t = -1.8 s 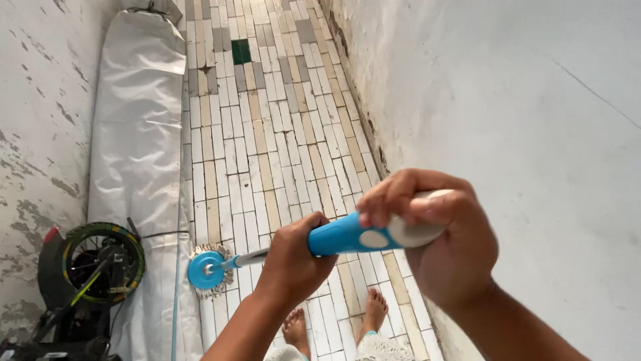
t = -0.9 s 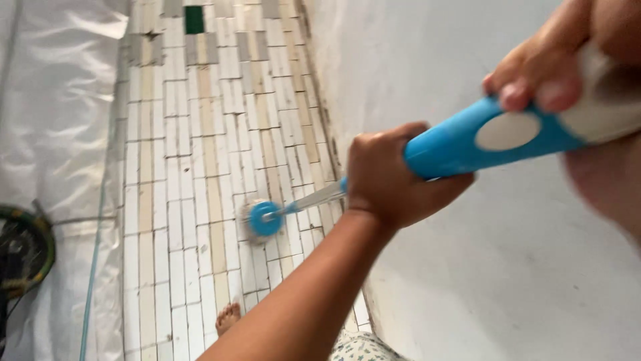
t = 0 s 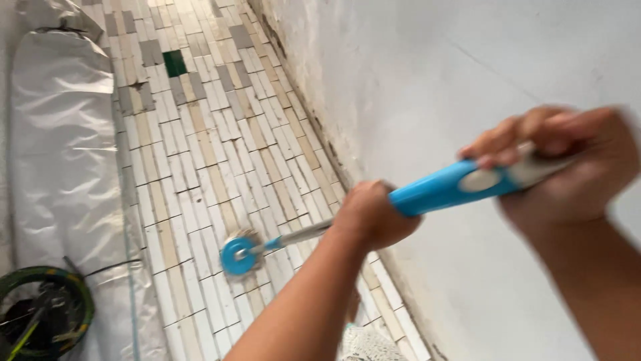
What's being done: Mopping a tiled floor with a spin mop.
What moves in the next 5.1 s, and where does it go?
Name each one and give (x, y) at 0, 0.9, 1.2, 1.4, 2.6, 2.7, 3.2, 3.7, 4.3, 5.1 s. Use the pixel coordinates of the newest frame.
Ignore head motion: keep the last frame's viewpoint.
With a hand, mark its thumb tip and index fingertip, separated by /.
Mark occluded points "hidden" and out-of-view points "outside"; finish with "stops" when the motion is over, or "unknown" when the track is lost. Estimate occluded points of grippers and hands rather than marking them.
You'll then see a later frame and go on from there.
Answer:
blue spin mop: (322, 229) (238, 262) (360, 216) (442, 192) (200, 272) (177, 279) (224, 285) (407, 272) (433, 274) (232, 274)
left hand: (416, 214)/(401, 216) (300, 250)/(296, 242) (389, 213)/(395, 192) (459, 190)/(471, 166) (273, 270)/(283, 267) (255, 273)/(264, 270) (287, 272)/(288, 270) (431, 267)/(444, 263) (472, 280)/(485, 287) (294, 276)/(301, 271)
right hand: (571, 102)/(546, 158) (390, 202)/(385, 245) (591, 119)/(565, 175) outside (377, 269)/(366, 289) (341, 268)/(332, 291) (385, 287)/(375, 324) outside outside (419, 270)/(399, 296)

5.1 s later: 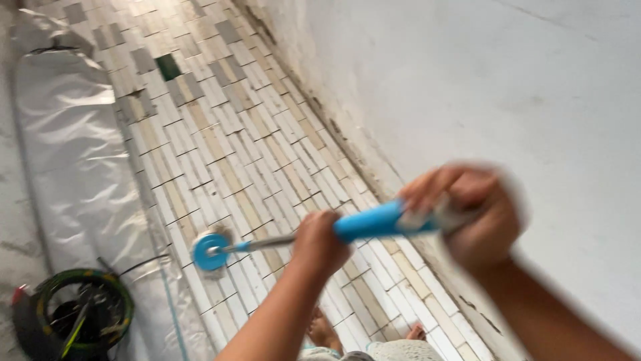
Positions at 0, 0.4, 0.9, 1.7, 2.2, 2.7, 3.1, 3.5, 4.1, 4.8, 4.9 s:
blue spin mop: (286, 240) (257, 241) (377, 205) (463, 264) (454, 314) outside (479, 330) (403, 247) (477, 277) outside (542, 337)
left hand: (338, 238)/(344, 233) (309, 236)/(317, 230) (459, 187)/(472, 169) (508, 310)/(525, 317) outside outside/(477, 359) outside/(456, 333) (418, 273)/(384, 248) (500, 291)/(448, 270) outside outside/(515, 335)
right hand: (471, 181)/(457, 211) (412, 188)/(414, 219) (640, 110)/(625, 156) outside outside outside outside (442, 321)/(435, 293) outside/(548, 323) outside outside

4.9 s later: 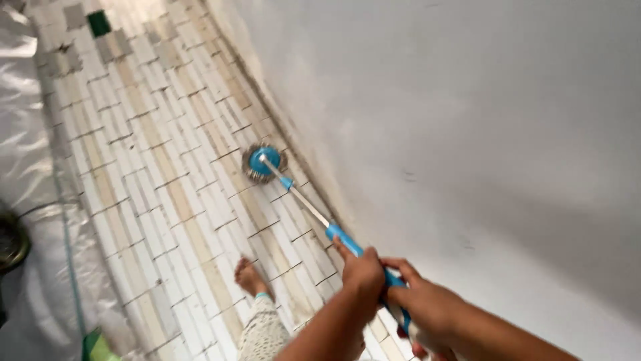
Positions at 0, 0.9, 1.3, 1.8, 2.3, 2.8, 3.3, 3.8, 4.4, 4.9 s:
blue spin mop: (330, 227) (252, 154) (324, 222) (347, 254) (279, 176) (234, 103) (294, 184) (344, 268) (265, 172) (214, 106)
left hand: (369, 251)/(328, 238) (283, 183)/(259, 168) (354, 255)/(317, 231) (377, 284)/(337, 264) (302, 205)/(274, 191) (255, 127)/(241, 124) (321, 211)/(294, 198) (386, 301)/(347, 281) (302, 192)/(278, 186) (247, 114)/(246, 125)
right hand: (385, 288)/(383, 266) (271, 187)/(275, 185) (356, 290)/(361, 270) (386, 322)/(385, 298) (302, 234)/(314, 222) (231, 132)/(249, 130) (314, 238)/(325, 223) (402, 357)/(403, 332) (297, 221)/(310, 210) (225, 123)/(242, 122)

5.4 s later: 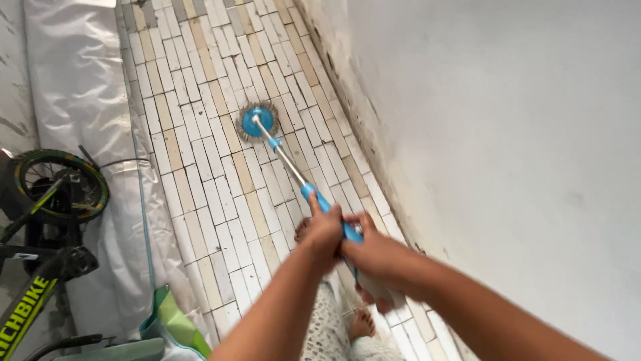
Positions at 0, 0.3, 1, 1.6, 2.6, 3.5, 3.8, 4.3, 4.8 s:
blue spin mop: (306, 187) (316, 274) (269, 185) (221, 104) (296, 241) (208, 104) (210, 118) (258, 198) (278, 247)
left hand: (338, 210)/(311, 197) (347, 309)/(319, 279) (303, 212)/(280, 195) (249, 125)/(235, 122) (326, 265)/(295, 248) (246, 120)/(230, 124) (242, 138)/(221, 136) (290, 220)/(277, 235) (307, 264)/(319, 281)
right hand: (340, 245)/(349, 230) outside/(357, 329) (296, 235)/(306, 229) (222, 130)/(238, 126) (334, 308)/(343, 283) (223, 121)/(249, 115) (229, 151)/(246, 141) (297, 262)/(306, 239) (326, 325)/(328, 300)

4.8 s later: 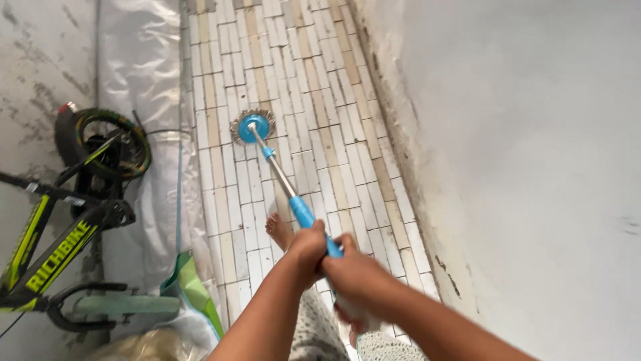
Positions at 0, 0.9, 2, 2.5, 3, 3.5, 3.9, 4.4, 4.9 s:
blue spin mop: (294, 199) (235, 89) (342, 268) (297, 196) (244, 120) (268, 131) (327, 186) (280, 225) (157, 216)
left hand: (319, 223)/(327, 242) (265, 109)/(272, 127) (378, 287)/(390, 303) (332, 217)/(354, 228) (272, 143)/(308, 152) (306, 160)/(332, 169) (377, 213)/(397, 215) (322, 252)/(323, 248) (217, 221)/(238, 230)
right hand: (326, 266)/(332, 250) (250, 108)/(264, 111) (421, 359)/(424, 316) (340, 243)/(349, 229) (273, 149)/(286, 146) (306, 165)/(313, 160) (387, 226)/(383, 215) (329, 281)/(342, 250) (189, 262)/(194, 284)

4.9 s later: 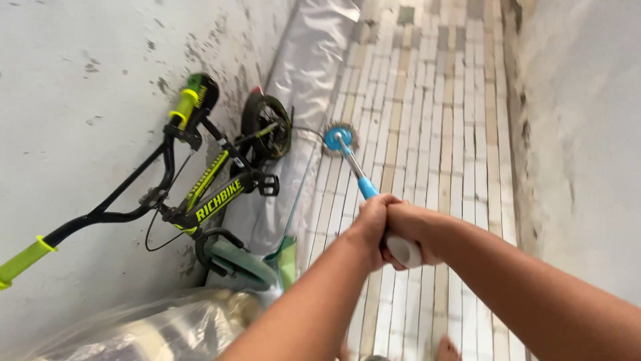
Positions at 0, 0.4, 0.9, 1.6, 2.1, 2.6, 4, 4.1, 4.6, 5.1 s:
blue spin mop: (363, 178) (292, 226) (315, 189) (252, 281) (323, 226) (411, 168) (610, 159) (577, 160) (627, 118) outside
left hand: (400, 196)/(407, 210) (277, 273)/(290, 263) (308, 213)/(325, 220) (197, 329)/(228, 342) (320, 273)/(328, 255) (445, 195)/(467, 181) outside outside outside outside
right hand: (377, 216)/(377, 233) (265, 276)/(240, 293) (310, 219)/(310, 231) (221, 320)/(203, 337) (320, 262)/(304, 285) (461, 202)/(474, 186) outside outside outside outside

